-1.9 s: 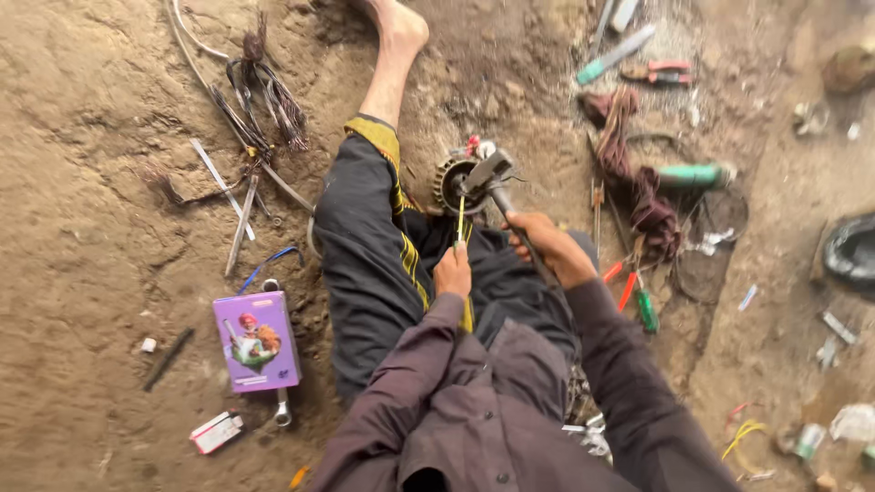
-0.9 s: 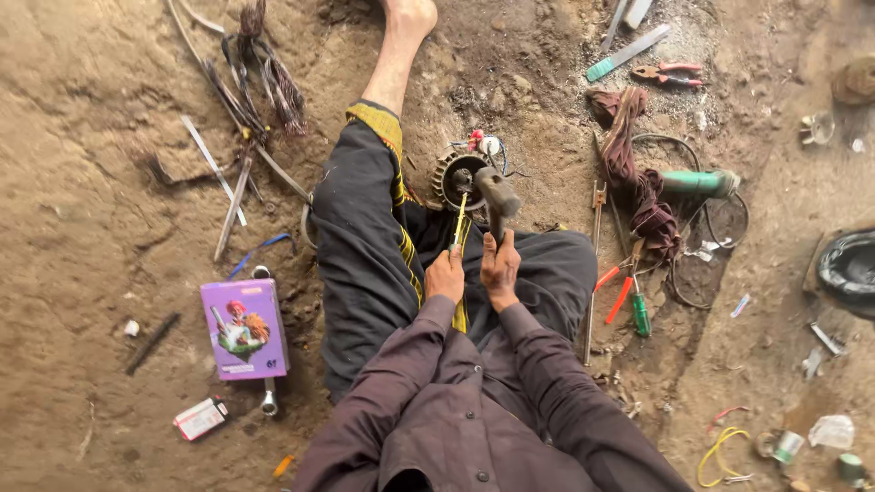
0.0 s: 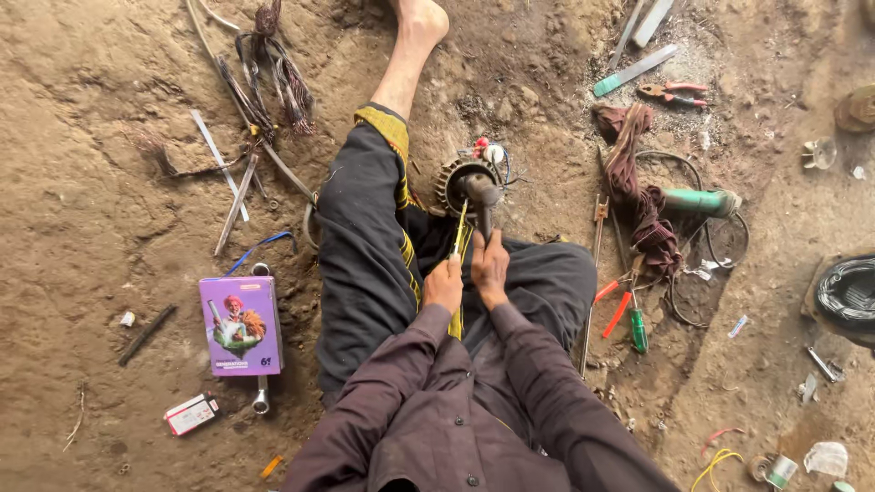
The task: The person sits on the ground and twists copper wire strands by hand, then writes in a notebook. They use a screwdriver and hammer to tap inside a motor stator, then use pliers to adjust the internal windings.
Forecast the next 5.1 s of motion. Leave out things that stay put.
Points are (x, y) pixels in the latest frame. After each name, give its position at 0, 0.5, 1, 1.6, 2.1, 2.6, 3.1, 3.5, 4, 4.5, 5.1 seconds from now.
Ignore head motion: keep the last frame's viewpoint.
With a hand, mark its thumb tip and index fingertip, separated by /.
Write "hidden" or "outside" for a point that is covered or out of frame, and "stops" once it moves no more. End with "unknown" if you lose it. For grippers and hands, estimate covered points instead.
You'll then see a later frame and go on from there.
hammer: (485, 219) (497, 212) (501, 219) (506, 219) (487, 222) (632, 281) (616, 330) (618, 329) (613, 311) stops
yellow-shaft screwdriver with green handle: (459, 235) (459, 235) (463, 232) (460, 241) (457, 241) (477, 251) (579, 182) stops
large orange-handled cutting pliers: (628, 284) (628, 284) (628, 284) (628, 284) (628, 284) (628, 284) (628, 284) (628, 284) (632, 288) (734, 291) (511, 220)
finned motor stator housing: (466, 184) (466, 184) (466, 184) (466, 184) (466, 184) (466, 184) (466, 184) (461, 173) (494, 153) (482, 160) (479, 170)
left hand: (457, 246)/(458, 265) (458, 249)/(457, 261) (464, 243)/(462, 256) (463, 252)/(459, 265) (461, 254)/(457, 263) (463, 266)/(467, 284) (473, 197)/(454, 206) (442, 179)/(415, 152) (471, 125)/(489, 100) (457, 165)/(449, 128) (456, 170)/(456, 130)
right hand: (476, 214)/(484, 221) (484, 210)/(489, 218) (491, 218)/(491, 229) (496, 222)/(496, 234) (480, 219)/(487, 229) (614, 287)/(600, 294) (585, 332)/(612, 331) (620, 300)/(637, 301) (612, 272)/(625, 286) (704, 306)/(693, 316) (497, 230)/(486, 243)

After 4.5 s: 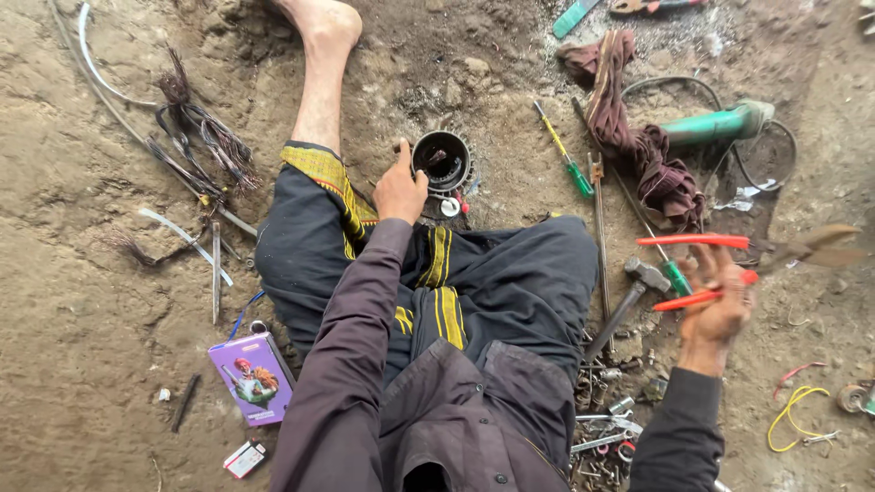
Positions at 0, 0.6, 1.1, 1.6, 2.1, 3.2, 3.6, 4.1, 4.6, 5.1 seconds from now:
large orange-handled cutting pliers: (752, 258) (474, 232) (475, 246) (457, 248) (456, 236) (440, 242) (439, 245) stops
finned motor stator housing: (440, 161) (433, 179) (428, 192) (428, 186) (427, 195) stops
left hand: (422, 166)/(403, 129) (419, 176)/(408, 133) (431, 212)/(416, 217) (410, 192)/(380, 189) (409, 217)/(406, 218) (435, 289)/(463, 302) (434, 303)/(441, 314) (419, 286)/(430, 268) (424, 281)/(430, 264) (425, 282)/(436, 271)
right hand: (730, 266)/(717, 280) (470, 235)/(466, 248) (478, 252)/(470, 266) (463, 254)/(466, 275) (472, 250)/(485, 261) (449, 269)/(442, 273) (442, 284)/(432, 281) (438, 285)/(430, 290) (437, 281)/(430, 288) (444, 287)/(432, 291)

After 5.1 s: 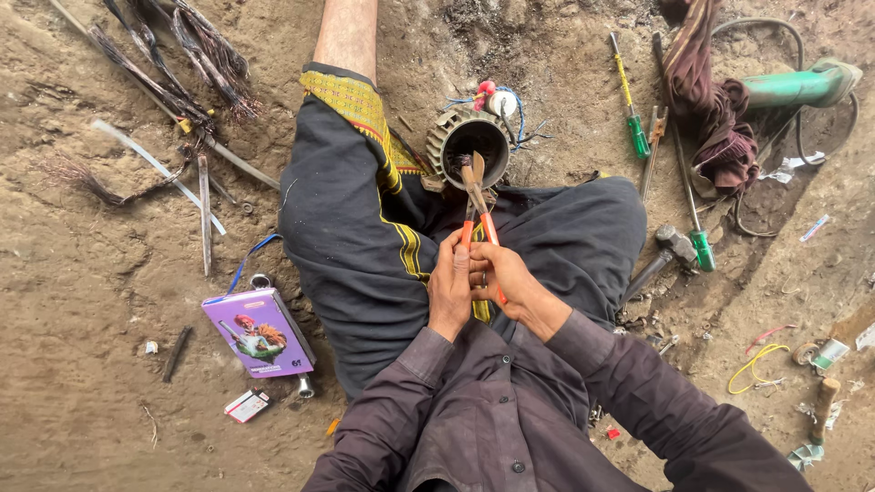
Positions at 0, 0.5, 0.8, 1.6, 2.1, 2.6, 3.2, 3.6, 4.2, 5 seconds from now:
large orange-handled cutting pliers: (477, 212) (474, 211) (472, 208) (459, 208) (462, 211) (464, 212) (464, 208) (467, 208) (481, 191) (483, 205)
left hand: (458, 247)/(465, 231) (458, 248)/(462, 230) (456, 242)/(463, 230) (481, 255)/(473, 266) (481, 259)/(468, 262) (485, 255)/(468, 263) (487, 246)/(471, 252) (495, 240)/(483, 250) (468, 208)/(483, 223) (508, 221)/(499, 240)
right hand: (473, 250)/(458, 252) (468, 244)/(458, 255) (466, 237)/(457, 252) (443, 262)/(430, 262) (444, 269)/(432, 274) (452, 262)/(441, 274) (456, 245)/(438, 256) (459, 247)/(444, 253) (483, 212)/(485, 223) (480, 248)/(467, 251)

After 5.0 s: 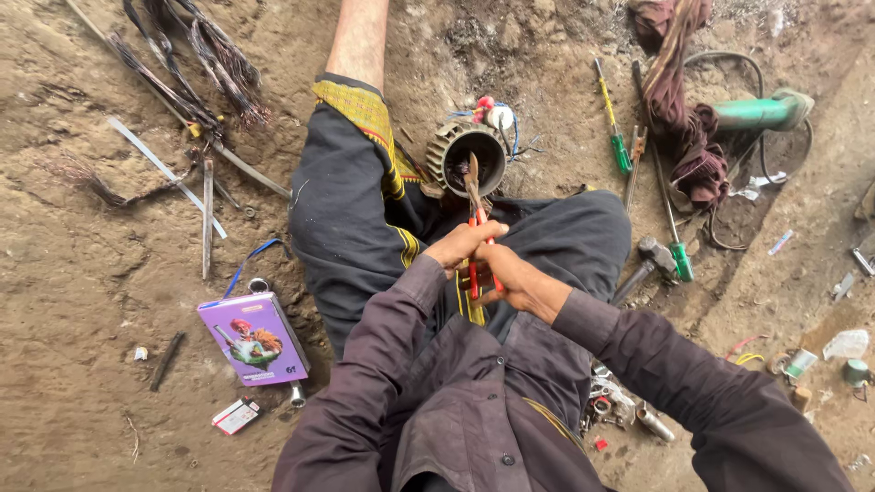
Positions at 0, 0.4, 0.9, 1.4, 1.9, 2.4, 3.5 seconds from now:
left hand: (502, 230)/(493, 248) (495, 238)/(494, 251) (509, 228)/(500, 246) (512, 217)/(503, 244) (505, 222)/(495, 242) (507, 211)/(493, 242) (496, 222)/(486, 252)

